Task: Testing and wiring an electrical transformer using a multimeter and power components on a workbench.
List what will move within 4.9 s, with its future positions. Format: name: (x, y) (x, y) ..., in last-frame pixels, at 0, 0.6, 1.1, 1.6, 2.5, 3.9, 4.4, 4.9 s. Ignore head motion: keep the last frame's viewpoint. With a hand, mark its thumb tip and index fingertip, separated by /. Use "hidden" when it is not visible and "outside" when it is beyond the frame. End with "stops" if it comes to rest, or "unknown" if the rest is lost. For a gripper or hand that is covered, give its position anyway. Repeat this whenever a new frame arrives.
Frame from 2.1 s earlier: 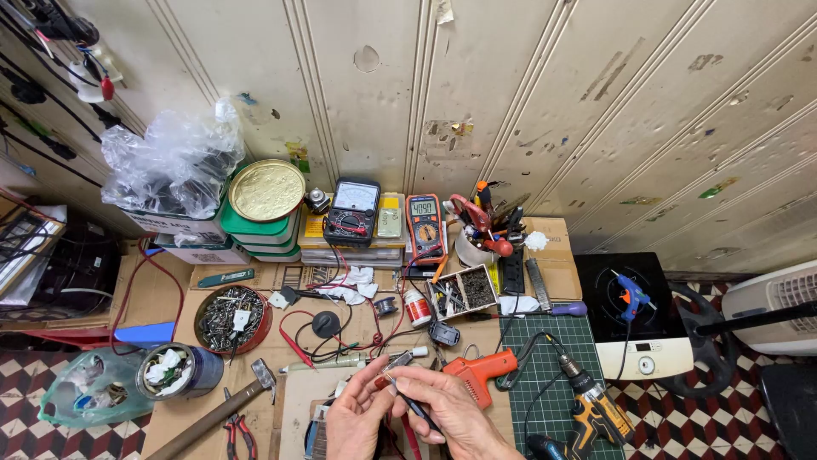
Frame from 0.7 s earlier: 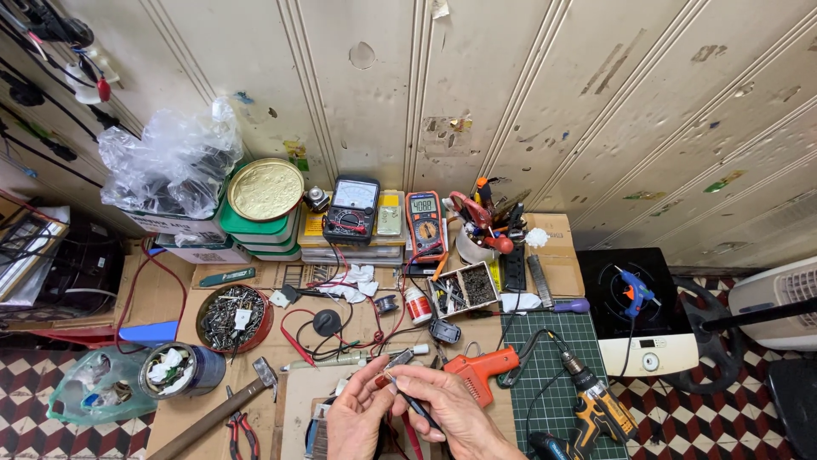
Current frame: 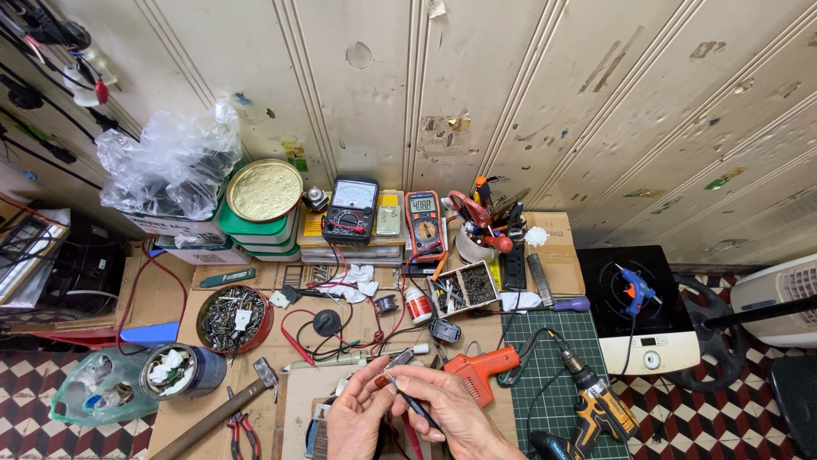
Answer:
small red-brown capacitor: (380, 382) (379, 383) (376, 384) (338, 403) (359, 421) (388, 383) (355, 410) (360, 424)
pair of red and black multimeter probes: (415, 414) (414, 414) (414, 404) (439, 364) (446, 340) stops
left hand: (392, 389)/(383, 361) (389, 391)/(382, 363) (388, 387)/(380, 366) (348, 404)/(347, 389) (357, 434)/(356, 413) (376, 402)/(381, 374) (351, 422)/(358, 405) (358, 435)/(364, 422)
right hand: (405, 379)/(388, 374) (404, 380)/(387, 375) (413, 369)/(397, 372) (428, 378)/(429, 361) (371, 420)/(370, 425) (411, 389)/(404, 387) (367, 412)/(365, 416) (371, 423)/(364, 430)

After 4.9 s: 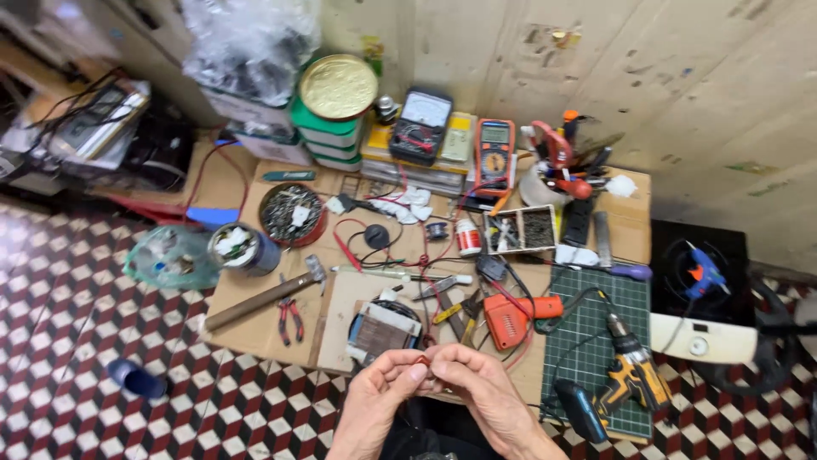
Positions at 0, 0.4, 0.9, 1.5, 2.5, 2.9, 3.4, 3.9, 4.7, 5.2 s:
small red-brown capacitor: (423, 362) (369, 372) hidden hidden hidden hidden hidden hidden hidden hidden
gooseneck magnifier with pink and white base: hidden hidden hidden hidden hidden hidden hidden hidden outside (67, 440)
wooden-handled hammer: (266, 299) (266, 299) (266, 299) (266, 299) (266, 299) (266, 299) (266, 299) (266, 299) (266, 299) (135, 314)
left hand: (418, 371)/(423, 359) (361, 381)/(365, 371) outside outside unknown
right hand: (440, 365)/(429, 370) (390, 364)/(386, 367) outside outside unknown

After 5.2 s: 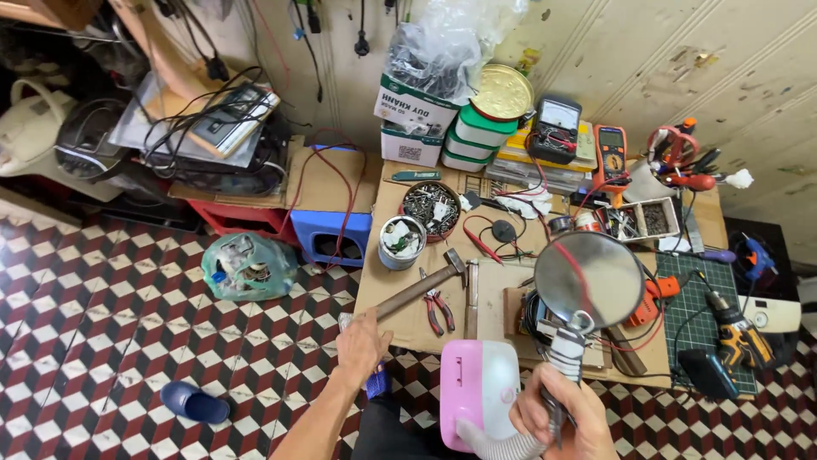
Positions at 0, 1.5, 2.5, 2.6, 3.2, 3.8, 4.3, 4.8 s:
small red-brown capacitor: hidden hidden hidden hidden (425, 235) (497, 216) (537, 230) (593, 245)
gooseneck magnifier with pink and white base: (549, 371) (633, 230) (509, 173) (503, 176) (497, 182) (547, 154) (547, 154) (503, 247)
wooden-handled hammer: (411, 294) (456, 251) stops
red and black handled pliers: (435, 305) (432, 276) (368, 319) stops
left hand: (387, 332)/(373, 318) (467, 251)/(461, 236) (380, 270)/(382, 267) (378, 268)/(378, 268) (422, 235)/(426, 241) (492, 216)/(497, 223) (534, 231)/(519, 219) (548, 244)/(518, 204)
right hand: (550, 371)/(545, 401) (612, 278)/(604, 297) (498, 203)/(486, 206) (495, 203)/(482, 207) (490, 204)/(476, 210) (539, 228)/(522, 224) (554, 239)/(544, 236) (611, 245)/(599, 241)

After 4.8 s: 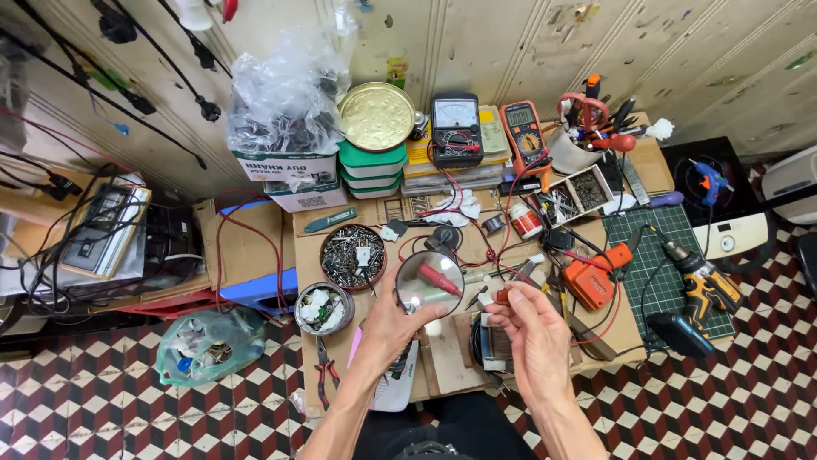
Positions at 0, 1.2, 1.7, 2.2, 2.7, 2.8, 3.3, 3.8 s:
small red-brown capacitor: (502, 295) (520, 271) (515, 247) (481, 239) (451, 233) (452, 229) (456, 215) hidden
gooseneck magnifier with pink and white base: (402, 326) (440, 318) (421, 293) stops
left hand: (449, 312)/(420, 263) (489, 303)/(448, 250) (482, 315)/(472, 305) (470, 309)/(469, 304) (450, 253)/(451, 250) (448, 237)/(449, 233) (453, 217)/(450, 214) (462, 221)/(455, 222)
right hand: (518, 295)/(509, 287) (531, 268)/(522, 264) (525, 245)/(516, 242) (464, 247)/(456, 242) (459, 222)/(447, 219) (461, 218)/(449, 216) (469, 209)/(457, 212) (467, 219)/(457, 219)

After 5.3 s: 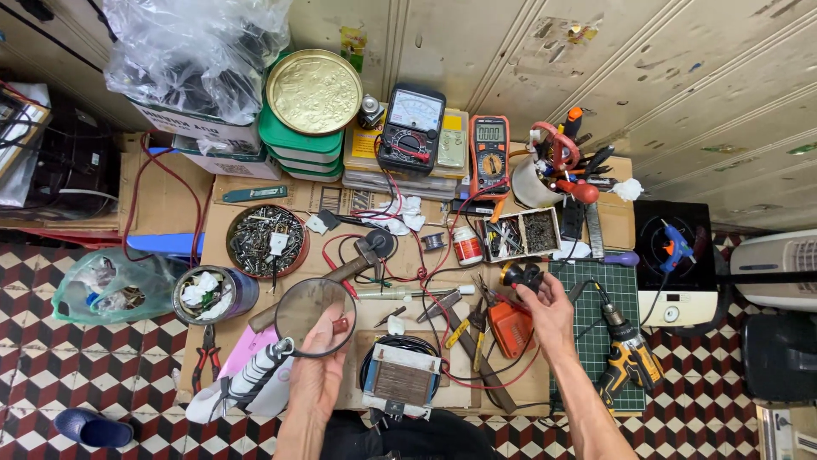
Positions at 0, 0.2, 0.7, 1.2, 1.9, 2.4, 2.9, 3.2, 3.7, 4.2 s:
small red-brown capacitor: hidden (336, 326) (377, 332) (370, 329) (369, 332) (372, 332) (371, 327) (370, 324) stops
black headlamp with gold rim: (522, 277) (526, 300) (463, 353) (453, 369) (447, 371) (444, 367) (441, 357) stops
left hand: (324, 326)/(334, 312) (323, 329)/(333, 311) (360, 330)/(379, 320) (348, 330)/(368, 316) (349, 334)/(368, 318) (350, 333)/(369, 317) (361, 331)/(366, 319) (362, 335)/(365, 311) stops
right hand: (522, 288)/(534, 272) (538, 305)/(531, 298) (435, 378)/(461, 344) (409, 405)/(443, 362) (405, 409)/(433, 367) (403, 405)/(429, 360) (401, 394)/(424, 350) (403, 391)/(429, 350) stops

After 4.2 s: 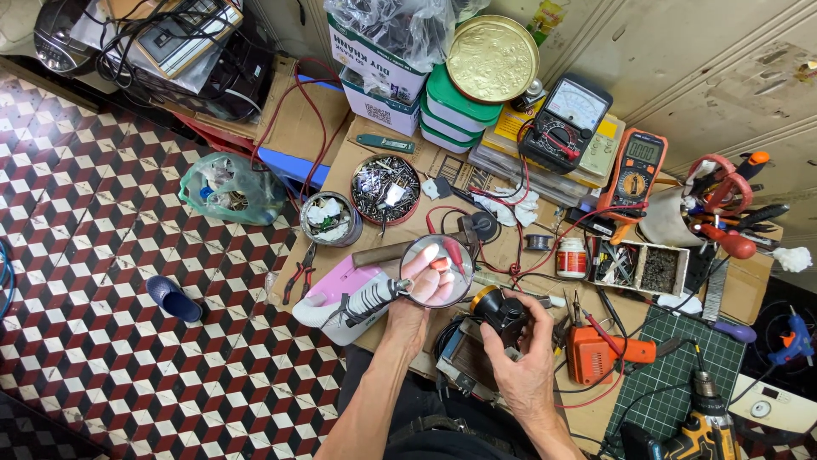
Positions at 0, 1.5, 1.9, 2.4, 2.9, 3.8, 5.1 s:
small red-brown capacitor: (440, 263) (456, 266) (459, 265) stops
black headlamp with gold rim: (499, 312) (515, 319) (517, 318) stops
left hand: (435, 273)/(432, 251) (448, 272)/(450, 254) stops
right hand: (484, 330)/(516, 298) (500, 337)/(534, 306) (501, 336)/(533, 305) (502, 336)/(535, 305) (507, 331)/(542, 303) stops

